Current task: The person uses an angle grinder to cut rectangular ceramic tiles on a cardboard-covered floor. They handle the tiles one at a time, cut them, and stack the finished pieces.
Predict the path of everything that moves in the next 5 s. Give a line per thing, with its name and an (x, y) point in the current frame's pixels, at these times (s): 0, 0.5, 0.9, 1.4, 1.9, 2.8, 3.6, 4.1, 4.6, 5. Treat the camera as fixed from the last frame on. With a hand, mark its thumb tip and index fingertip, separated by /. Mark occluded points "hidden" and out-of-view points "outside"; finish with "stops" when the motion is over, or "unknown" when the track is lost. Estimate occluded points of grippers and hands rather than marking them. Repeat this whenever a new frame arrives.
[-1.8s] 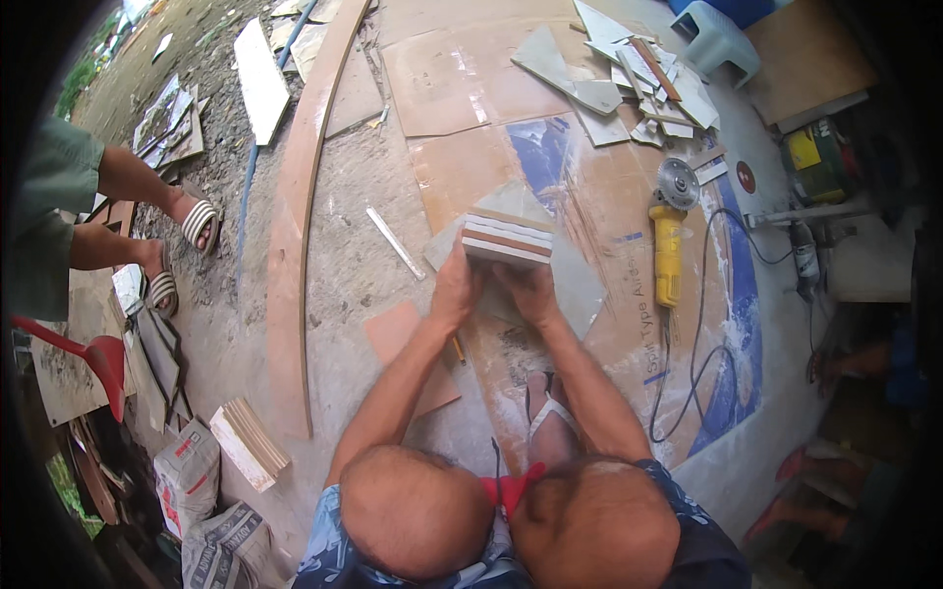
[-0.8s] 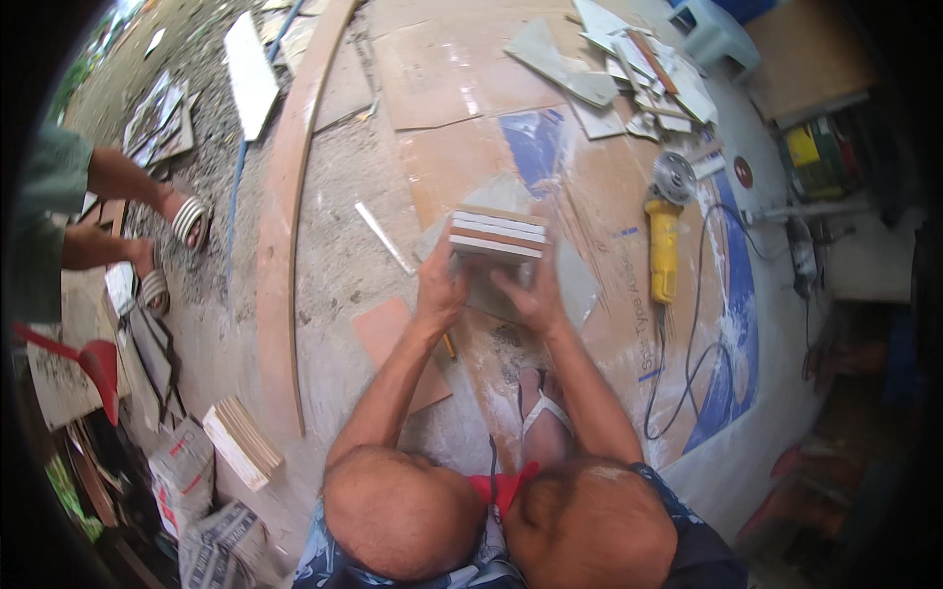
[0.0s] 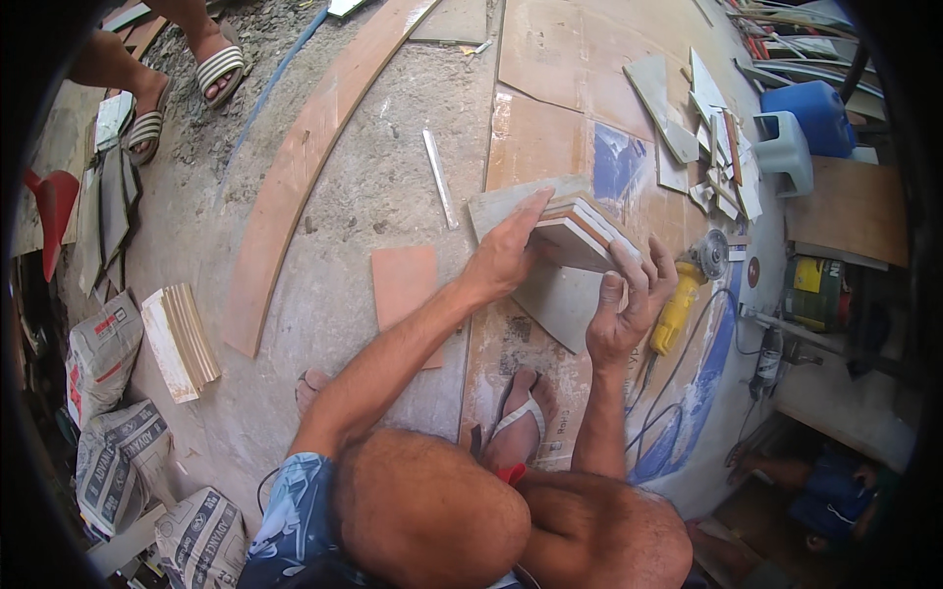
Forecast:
stack of white-edged cut tiles: (579, 236) (571, 230) (540, 224) (537, 219) (536, 219) (525, 209) (553, 225) (542, 225) (552, 228) (561, 231)
gray rectangular tile with brown back: (588, 231) (611, 277) (690, 337) (679, 334) (680, 331) (586, 206) (567, 202) (556, 205) (567, 207) (575, 212)
left hand: (525, 246)/(546, 190) (532, 236)/(542, 186) (516, 232)/(530, 196) (512, 231)/(529, 192) (511, 231)/(528, 190) (515, 229)/(519, 196) (526, 235)/(536, 187) (526, 237)/(533, 213) (528, 240)/(532, 191) (610, 282)/(541, 185)
right hand: (606, 273)/(617, 245) (639, 298)/(657, 292) (734, 357)/(730, 343) (728, 360)/(722, 351) (730, 359)/(727, 353) (636, 216)/(594, 190) (539, 255)/(566, 218) (522, 254)/(568, 217) (545, 248)/(582, 219) (553, 251)/(568, 227)

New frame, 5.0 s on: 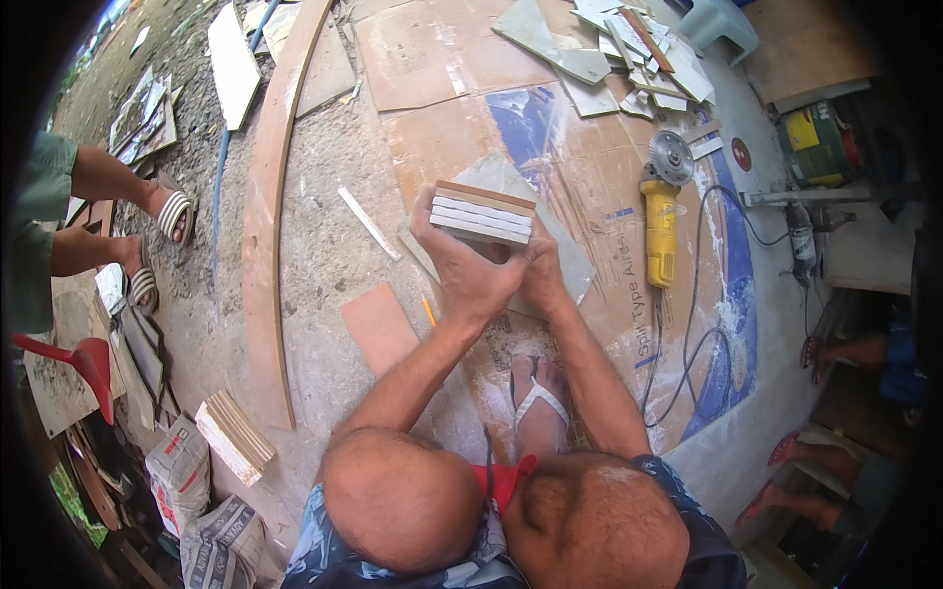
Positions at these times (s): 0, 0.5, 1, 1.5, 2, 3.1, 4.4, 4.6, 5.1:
stack of white-edged cut tiles: (482, 219) (479, 219) (482, 216) (483, 216) (476, 221) (466, 241) (446, 247) (446, 241) (486, 245)
gray rectangular tile with brown back: (486, 194) (486, 193) (493, 192) (493, 194) (487, 197) (638, 156) (597, 214) (582, 212) (586, 180)
left hand: (543, 246)/(427, 193) (531, 228)/(423, 186) (531, 230)/(422, 183) (529, 229)/(433, 188) (523, 234)/(433, 192) (510, 248)/(427, 209) (486, 281)/(413, 194) (488, 273)/(406, 185) (498, 263)/(470, 156)
right hand: (492, 238)/(501, 208) (488, 245)/(502, 216) (496, 246)/(511, 218) (496, 250)/(511, 212) (546, 207)/(527, 184) (701, 178)/(679, 158) (668, 218)/(646, 196) (620, 208)/(597, 191) (616, 185)/(619, 159)

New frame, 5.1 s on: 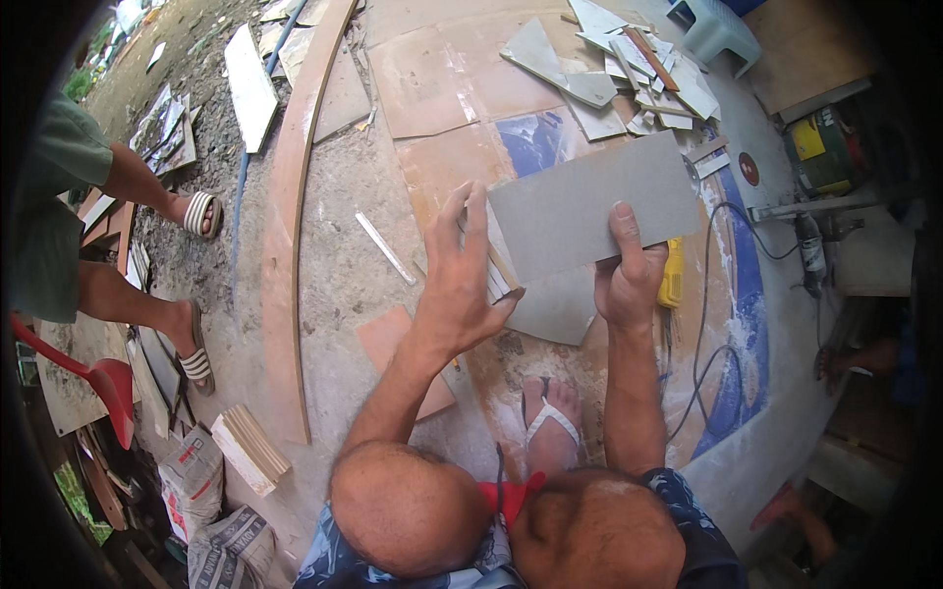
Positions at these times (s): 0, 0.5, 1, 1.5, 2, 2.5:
stack of white-edged cut tiles: (497, 271) (504, 270) (510, 261) (509, 250) stops
gray rectangular tile with brown back: (592, 206) (598, 194) (628, 130) (682, 13) (704, 12) (662, 41)
left hand: (510, 288)/(481, 186) (521, 282)/(491, 188) (520, 284)/(548, 245) stops
right hand: (620, 210)/(623, 185) (621, 204)/(624, 182) (656, 138)/(648, 121) (735, 61)/(702, 21) (744, 54)/(715, 18) (676, 52)/(661, 43)

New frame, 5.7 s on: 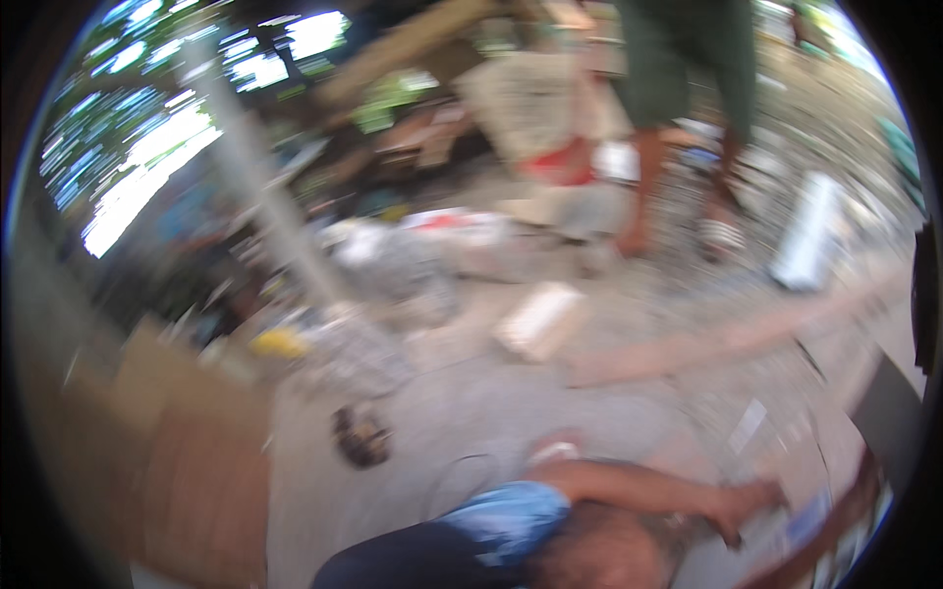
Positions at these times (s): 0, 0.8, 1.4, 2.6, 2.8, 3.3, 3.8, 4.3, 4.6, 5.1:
stack of white-edged cut tiles: hidden (743, 511) (733, 496) (730, 496) (738, 481) (747, 472) (745, 488) (787, 492) (725, 363) (549, 313)
gray rectangular tile with brown back: (888, 417) outside outside hidden hidden hidden outside outside outside (761, 551)
left hand: (727, 553)/(786, 507) (716, 542)/(777, 472) (709, 532)/(762, 467) (708, 532)/(751, 471) (713, 517)/(757, 453) (729, 499)/(765, 441) (727, 514)/(771, 459) (747, 518)/(782, 445) (709, 412)/(696, 342) (563, 323)/(531, 287)

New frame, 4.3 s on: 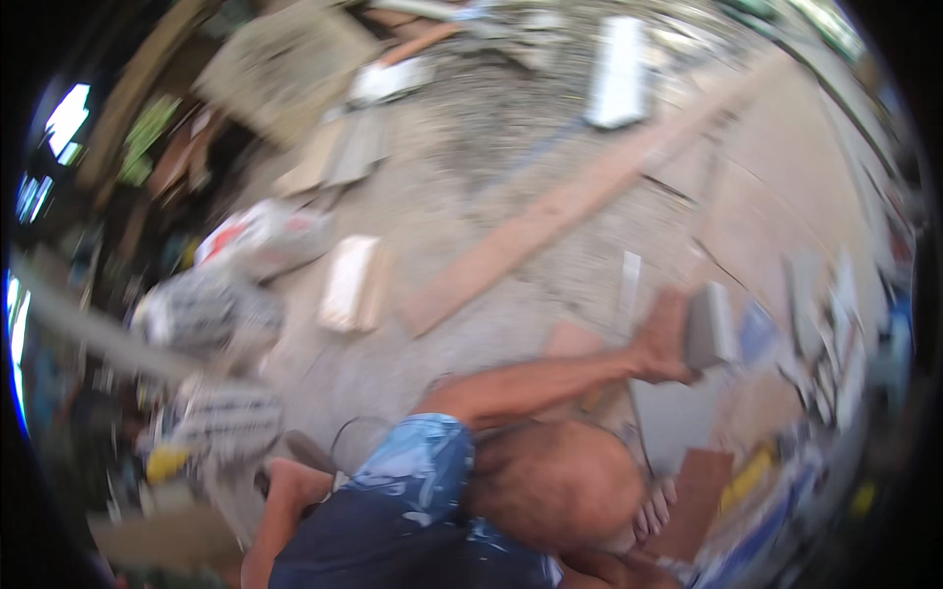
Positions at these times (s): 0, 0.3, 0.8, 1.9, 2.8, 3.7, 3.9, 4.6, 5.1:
stack of white-edged cut tiles: (710, 325) (561, 237) (343, 284) (355, 281) (350, 290) (356, 299) (365, 295) (357, 295) (357, 295)
gray rectangular tile with brown back: (690, 504) (731, 420) (716, 379) (698, 345) (702, 392) (698, 393) (698, 403) (694, 391) (697, 389)
left hand: (682, 368)/(674, 284) (571, 296)/(513, 232) (367, 286)/(318, 269) (369, 297)/(330, 266) (369, 295)/(319, 261) (370, 270)/(356, 256) (373, 268)/(359, 255) (374, 272)/(350, 251) (370, 278)/(352, 251)
right hand: (704, 477)/(687, 483) (723, 414)/(710, 426) (711, 374)/(695, 381) (671, 345)/(655, 355) (701, 391)/(684, 397) (696, 382)/(679, 390) (695, 387)/(678, 394) (702, 396)/(685, 403) (711, 395)/(692, 395)

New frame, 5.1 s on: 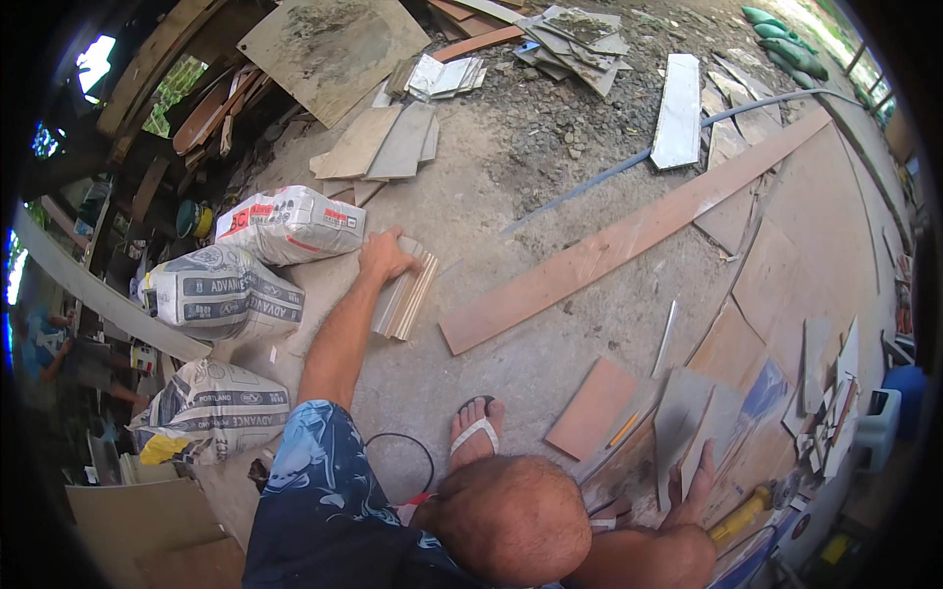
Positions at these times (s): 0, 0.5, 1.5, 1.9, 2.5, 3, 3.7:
gray rectangular tile with brown back: (709, 439) (710, 442) (704, 441) (716, 441) (775, 529) (748, 544) (679, 431)
left hand: (415, 271)/(398, 238) (411, 274)/(385, 222) (382, 332)/(340, 283) (366, 312)/(337, 274) (366, 300)/(356, 274) (495, 322)/(497, 285) (664, 405)/(654, 392)
right hand: (720, 447)/(702, 444) (722, 443)/(704, 438) (719, 429)/(704, 420) (738, 437)/(726, 425) (780, 524)/(775, 520) (752, 533)/(745, 527) (683, 425)/(675, 433)

